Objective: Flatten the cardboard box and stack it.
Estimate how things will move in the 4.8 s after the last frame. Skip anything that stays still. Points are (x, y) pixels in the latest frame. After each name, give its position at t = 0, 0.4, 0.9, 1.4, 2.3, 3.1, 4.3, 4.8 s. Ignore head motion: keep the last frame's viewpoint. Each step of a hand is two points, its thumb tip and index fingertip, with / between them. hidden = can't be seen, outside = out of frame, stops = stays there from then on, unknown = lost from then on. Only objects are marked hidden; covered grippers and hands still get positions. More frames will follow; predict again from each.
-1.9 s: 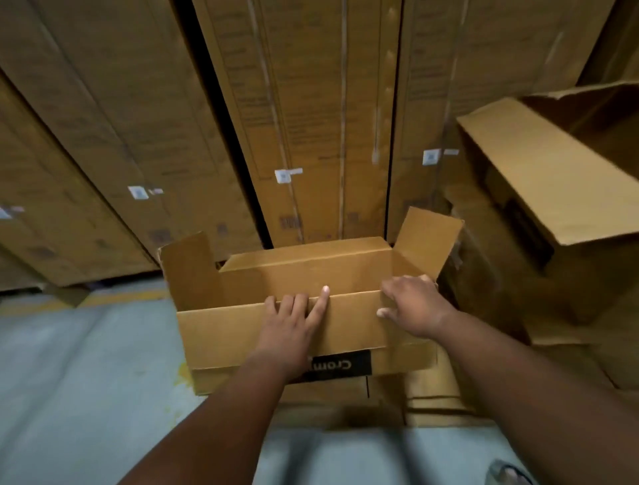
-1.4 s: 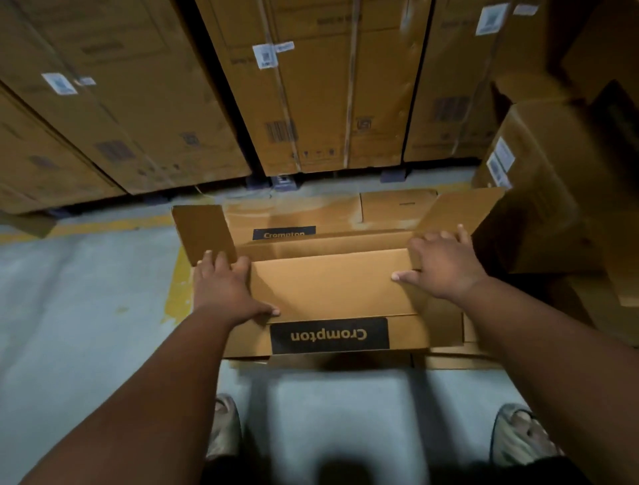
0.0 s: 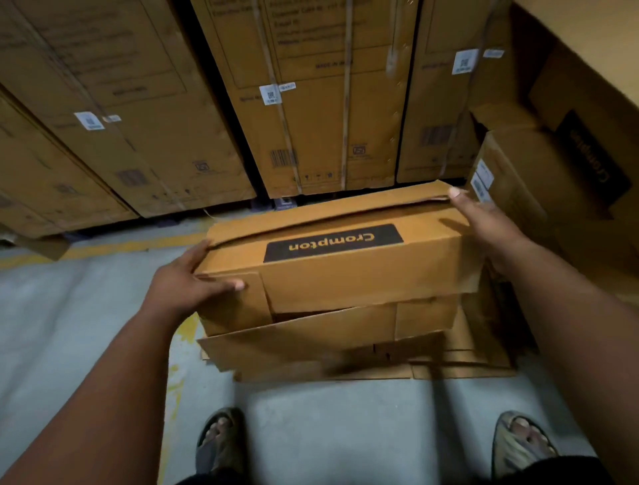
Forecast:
brown Crompton cardboard box: (334, 275) (329, 301) (325, 290) (320, 300) (338, 290) (323, 322) (322, 320) (324, 310)
left hand: (245, 283)/(211, 236) (274, 304)/(246, 263) (329, 346)/(333, 299) (324, 363)/(334, 314) (326, 330)/(322, 302) (296, 367)/(304, 359) (237, 338)/(213, 335) (239, 326)/(235, 333)
right hand: (448, 185)/(463, 205) (400, 278)/(414, 249) (362, 309)/(401, 272) (383, 340)/(359, 329) (405, 321)/(441, 317) (403, 360)/(404, 300) (380, 267)/(369, 248) (353, 241)/(357, 240)

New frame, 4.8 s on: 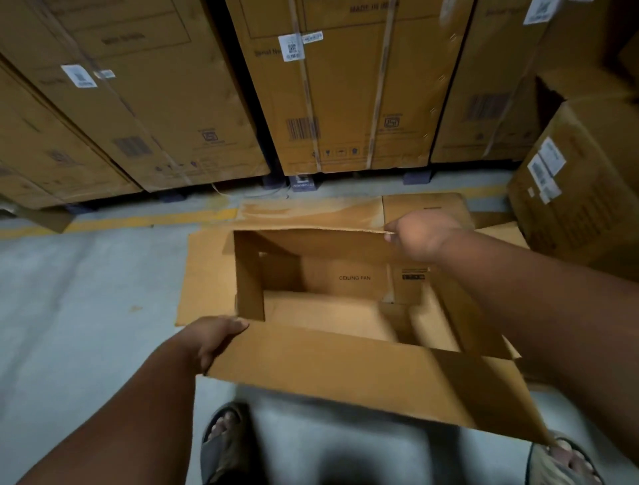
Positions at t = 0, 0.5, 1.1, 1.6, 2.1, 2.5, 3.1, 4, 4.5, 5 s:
brown Crompton cardboard box: (349, 315) (344, 320) (382, 294) (373, 229) (356, 290) (360, 274) hidden hidden hidden hidden
left hand: (248, 324)/(244, 331) (247, 268)/(276, 275) (282, 255)/(290, 255) (279, 278)/(282, 275) (296, 331)/(304, 339) (300, 304)/(306, 319) (360, 228)/(347, 235) unknown
right hand: (387, 233)/(389, 231) (300, 305)/(320, 300) (380, 272)/(369, 270) (380, 290)/(358, 262) (394, 344)/(384, 339) (383, 324)/(389, 298) (393, 263)/(406, 231) outside outside unknown

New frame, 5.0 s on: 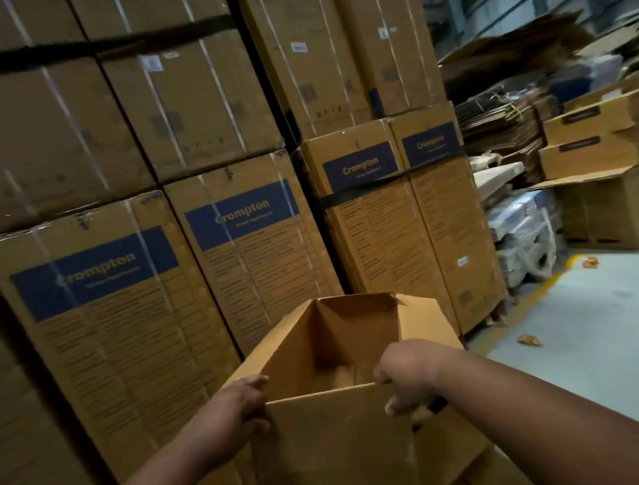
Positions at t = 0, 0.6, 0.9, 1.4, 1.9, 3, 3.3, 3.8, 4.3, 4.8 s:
brown Crompton cardboard box: (344, 390) outside outside outside outside outside outside outside outside outside
left hand: (270, 417)/(273, 413) outside outside outside outside outside outside outside outside outside
right hand: (384, 410)/(389, 394) outside outside outside outside outside outside outside outside outside

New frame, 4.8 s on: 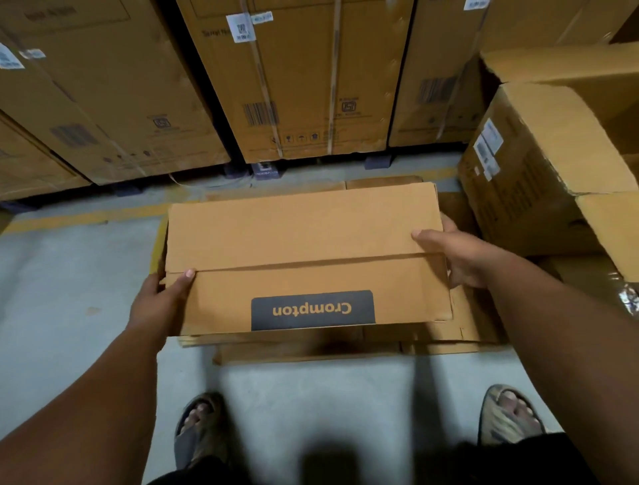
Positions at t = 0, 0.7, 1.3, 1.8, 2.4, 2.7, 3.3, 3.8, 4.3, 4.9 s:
brown Crompton cardboard box: (310, 260) (306, 274) (322, 251) (317, 260) (314, 263) (323, 260) (319, 271) (315, 266) (318, 272) (322, 285)
left hand: (192, 269)/(177, 275) (191, 278)/(150, 264) (215, 254)/(179, 266) (358, 334)/(350, 267) (336, 329)/(348, 274) (345, 321)/(348, 257) (341, 333)/(326, 257) (322, 336)/(307, 254) (301, 375)/(290, 357) (257, 342)/(244, 313)
right hand: (410, 235)/(424, 220) (437, 213)/(433, 212) (424, 222)/(443, 252) (428, 242)/(451, 250) (409, 284)/(380, 276) (436, 257)/(430, 253) (436, 264)/(458, 240) (364, 241)/(358, 224) (333, 230)/(362, 213) (391, 245)/(371, 202)

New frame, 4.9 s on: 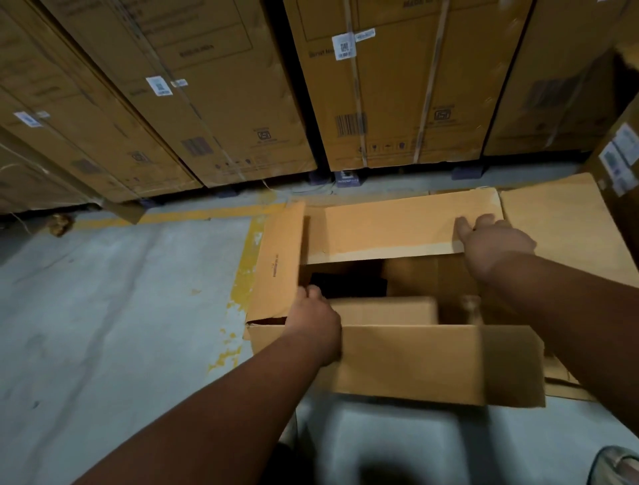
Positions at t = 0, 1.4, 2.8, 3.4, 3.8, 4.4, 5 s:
brown Crompton cardboard box: (404, 295) (359, 256) (340, 222) (379, 265) (400, 251) (380, 280) (380, 280)
left hand: (336, 341)/(325, 312) (283, 231)/(294, 243) (321, 291)/(325, 292) (343, 315)/(344, 317) (372, 304)/(372, 306) (428, 289)/(409, 272) outside
right hand: (486, 261)/(464, 214) (371, 201)/(378, 192) (386, 322)/(372, 289) (455, 339)/(418, 300) (486, 331)/(464, 306) (444, 289)/(438, 251) outside

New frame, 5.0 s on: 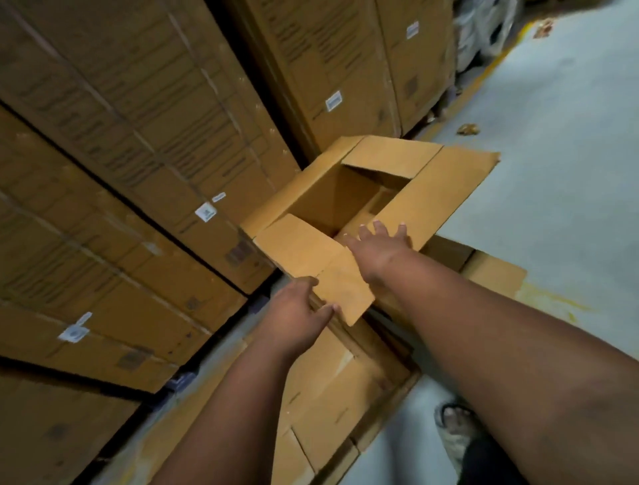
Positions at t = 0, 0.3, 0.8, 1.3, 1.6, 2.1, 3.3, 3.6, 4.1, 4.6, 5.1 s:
brown boAt cardboard box: (359, 220) (361, 224) (351, 227) (291, 353) (253, 432) (240, 387) (249, 448) (252, 453) (264, 430) (263, 409) (233, 427)
left hand: (335, 299)/(316, 274) (344, 311)/(337, 283) (328, 316)/(316, 292) (159, 478)/outside outside outside outside outside outside outside outside
right hand: (376, 270)/(347, 233) (361, 264)/(354, 241) (344, 287)/(338, 284) outside outside outside outside/(236, 484) (289, 432)/(282, 420) (307, 331)/(319, 308) (317, 364)/(337, 356) (217, 315)/(239, 305)

